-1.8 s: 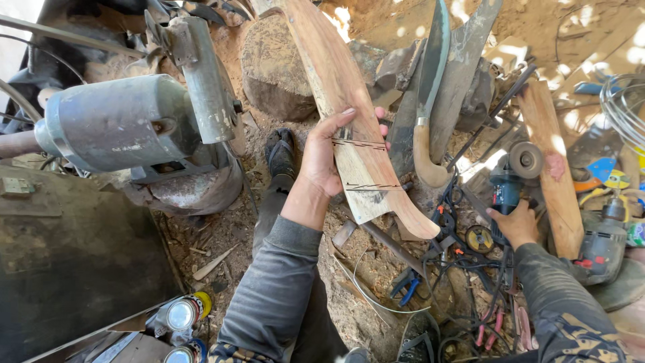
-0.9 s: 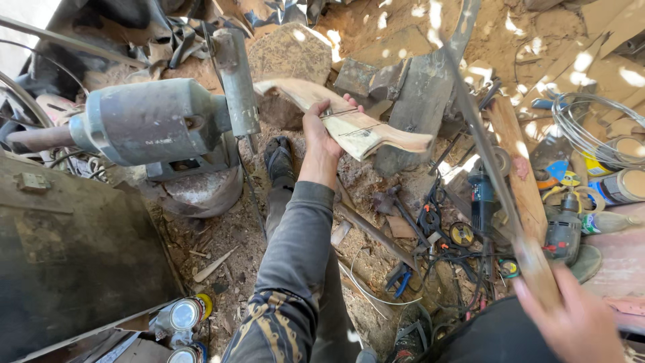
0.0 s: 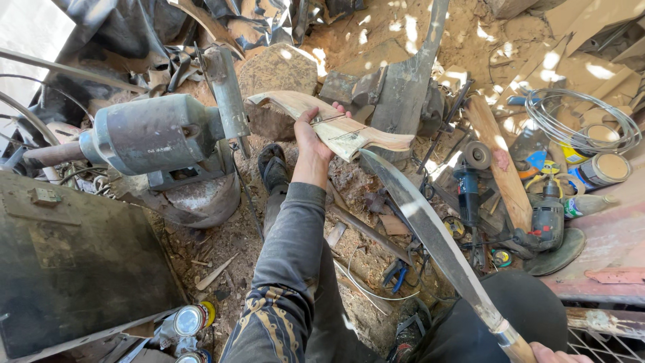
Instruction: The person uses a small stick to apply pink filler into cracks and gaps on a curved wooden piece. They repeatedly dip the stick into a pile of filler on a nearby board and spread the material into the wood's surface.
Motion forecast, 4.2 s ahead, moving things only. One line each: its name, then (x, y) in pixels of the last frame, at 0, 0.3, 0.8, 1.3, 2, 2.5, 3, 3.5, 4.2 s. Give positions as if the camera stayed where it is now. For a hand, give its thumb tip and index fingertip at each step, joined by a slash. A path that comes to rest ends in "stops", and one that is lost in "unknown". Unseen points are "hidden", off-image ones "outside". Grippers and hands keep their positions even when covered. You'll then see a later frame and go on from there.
curved wooden sheath: (324, 117) (323, 120) (347, 115) (377, 126) (346, 113) (334, 113) (338, 129) (329, 108) (415, 170)
machete with wooden handle: (448, 252) (446, 254) (433, 251) (429, 212) (395, 213) (395, 233) (479, 151) (406, 80) (412, 79)
left hand: (317, 105)/(334, 99) (317, 106)/(333, 102) (352, 112)/(362, 109) (395, 137)/(408, 136) (358, 96)/(361, 102) (343, 102)/(345, 104) (340, 123)/(352, 117) (343, 117)/(347, 111) (410, 166)/(388, 176)
right hand: (513, 346)/(521, 324) (508, 347)/(520, 324) (480, 345)/(491, 313) (436, 260)/(451, 243) (407, 289)/(419, 279) (422, 337)/(433, 325) (496, 235)/(511, 227) (396, 125)/(416, 109) (489, 215)/(487, 215)

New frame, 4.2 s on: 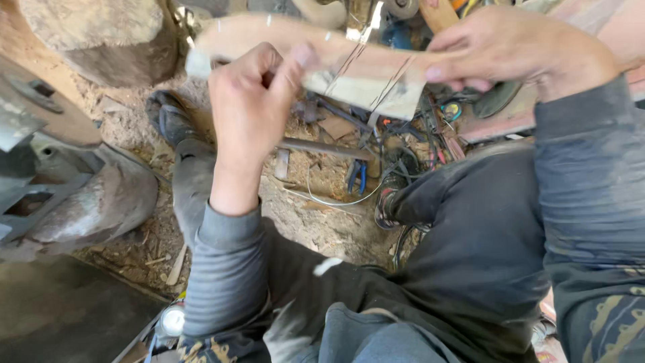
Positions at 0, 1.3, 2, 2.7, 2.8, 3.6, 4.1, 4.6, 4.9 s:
curved wooden sheath: (317, 61) (195, 92) (253, 77) (274, 74) (272, 74) (270, 83) (267, 72) stops
small square wood piece: (336, 126) (336, 126) (350, 107) (367, 84) (351, 86) (355, 30) (290, 89) (223, 131) (217, 118)
wooden board with pink filler: (438, 15) (438, 15) (438, 15) (438, 15) (438, 15) (438, 15) (438, 15) (438, 15) outside
left hand: (305, 60)/(288, 84) (116, 35)/(130, 18) (233, 8)/(243, 16) (271, 25)/outside (279, 33)/outside (299, 65)/outside (292, 72)/(303, 67) (223, 113)/(219, 108) (217, 99)/(219, 91)
right hand: (428, 85)/(425, 82) (441, 50)/(449, 21) (329, 149)/(306, 111) (371, 66)/(374, 62) (351, 62)/(357, 57) (360, 6)/(365, 4) (382, 35)/(386, 28) (409, 25)/(435, 15) (420, 28)/outside

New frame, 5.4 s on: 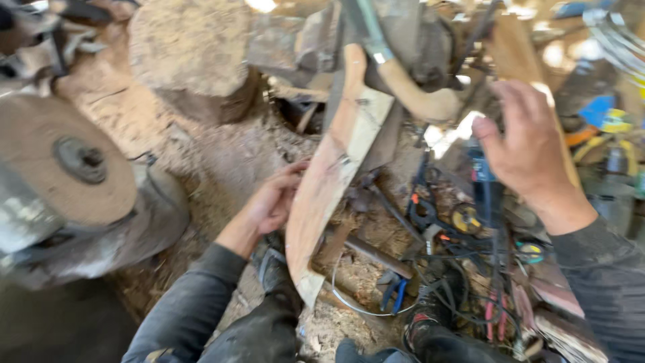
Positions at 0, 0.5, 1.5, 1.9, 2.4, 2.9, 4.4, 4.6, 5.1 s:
curved wooden sheath: (328, 171) (279, 180) (289, 200) (324, 168) (339, 146) (255, 170) (265, 193) (258, 194) (270, 188)
machete with wooden handle: (370, 30) (351, 58) (232, 61) (201, 62) stops
small square wood piece: (333, 245) (366, 284) (366, 284) (369, 284) (378, 297) (543, 206) (393, 196) (461, 190) (440, 234)
wooden board with pink filler: (524, 71) (524, 71) (524, 71) (524, 71) (524, 71) (540, 107) (361, 98) (364, 104) (364, 104)
left hand: (296, 178)/(312, 162) (261, 206)/(273, 195) (282, 205)/(282, 185) (329, 158)/(315, 152) (343, 187)/(314, 115) (274, 209)/(228, 154) (272, 196)/(260, 185) (258, 199)/(253, 187) (278, 212)/(275, 192)
right hand: (479, 127)/(501, 91) (379, 140)/(405, 136) (376, 273)/(381, 267) (380, 293)/(381, 289) (369, 295)/(362, 285) (528, 169)/(571, 156) (361, 157)/(415, 137) (448, 123)/(464, 129) (446, 188)/(436, 210)

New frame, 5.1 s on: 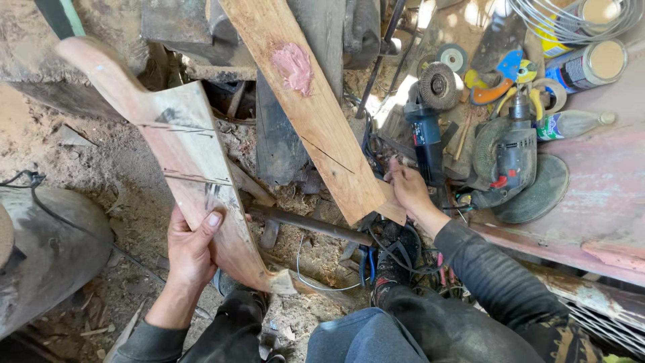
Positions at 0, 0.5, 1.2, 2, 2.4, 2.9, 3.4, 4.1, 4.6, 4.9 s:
curved wooden sheath: (202, 187) (216, 198) (164, 211) (217, 209) (213, 207) (256, 202) (262, 201) (253, 94) (267, 84) (266, 79)
small square wood piece: (390, 202) (422, 182) (347, 214) stops
wooden board with pink filler: (294, 76) (294, 76) (294, 76) (294, 76) (294, 76) (294, 76) (294, 76) (293, 97) (298, 85) (288, 76)
small applicator stick: hidden hidden hidden (394, 20) (396, 87) (339, 90) (329, 97) (326, 114) (331, 104) (333, 117)
left hand: (217, 213)/(209, 189) (215, 202)/(221, 183) (124, 199)/(171, 179) (190, 199)/(235, 193) (183, 200)/(234, 193) (217, 184)/(274, 183) (225, 187)/(279, 187) (221, 52)/(257, 55) (235, 27)/(266, 29) (234, 23)/(269, 28)
right hand: (389, 154)/(382, 177) (432, 155)/(428, 153) (450, 135)/(469, 134) (396, 55)/(396, 38) (406, 114)/(407, 105) (351, 94)/(349, 85) (346, 103)/(337, 94) (343, 126)/(340, 114) (348, 115)/(341, 105) (348, 123)/(345, 116)

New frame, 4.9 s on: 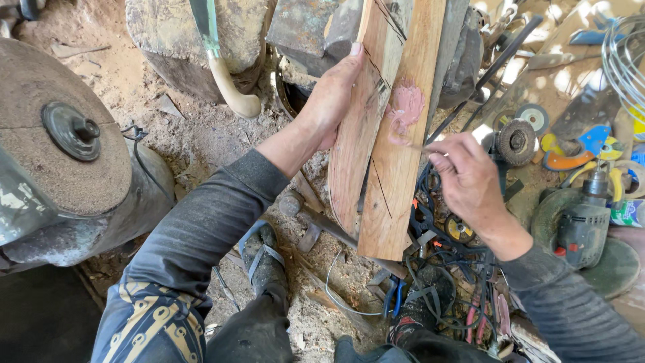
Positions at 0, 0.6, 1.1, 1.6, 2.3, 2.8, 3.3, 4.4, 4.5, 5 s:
curved wooden sheath: (365, 99) (355, 98) (344, 287) outside outside outside outside outside outside outside
small applicator stick: (417, 147) (426, 140) (502, 310) outside (330, 362) outside outside (339, 361) (330, 352) outside
left hand: (358, 47)/(380, 56) (345, 47)/(373, 60) (388, 197)/(448, 270) (249, 301)/(338, 339) (253, 287)/(337, 323) (239, 289)/(334, 328) (250, 312)/(325, 361) (247, 305)/(329, 356) (240, 301)/(323, 351) (243, 312)/(327, 360)
right hand: (431, 156)/(429, 149) (453, 153)/(451, 142) (547, 362)/(556, 331) outside outside outside outside outside outside outside

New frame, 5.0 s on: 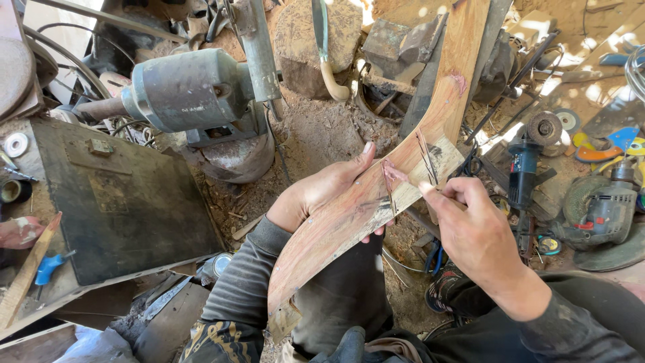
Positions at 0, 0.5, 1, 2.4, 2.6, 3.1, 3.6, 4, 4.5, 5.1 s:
curved wooden sheath: (358, 205) (353, 206) (357, 208) (351, 205) (353, 205) (354, 200) (350, 202) (346, 199) (343, 199) (348, 202)
small applicator stick: (411, 183) (408, 192) (412, 176) (410, 219) (419, 205) (407, 205) (410, 207) (406, 213) (406, 213) (403, 208)
left hand: (369, 145)/(403, 190) (364, 146)/(395, 189) (370, 148)/(400, 196) (361, 142)/(396, 186) (362, 142)/(397, 189) (355, 139)/(396, 186) (356, 140)/(395, 187) (352, 137)/(390, 185) (348, 138)/(388, 180) (354, 141)/(392, 181)
right hand: (436, 207)/(423, 185) (434, 218)/(420, 198) (435, 202)/(421, 179) (445, 246)/(423, 224) (440, 235)/(436, 210) (429, 232)/(421, 207) (433, 231)/(426, 212) (431, 236)/(423, 216) (431, 238)/(424, 219) (427, 233)/(416, 213)

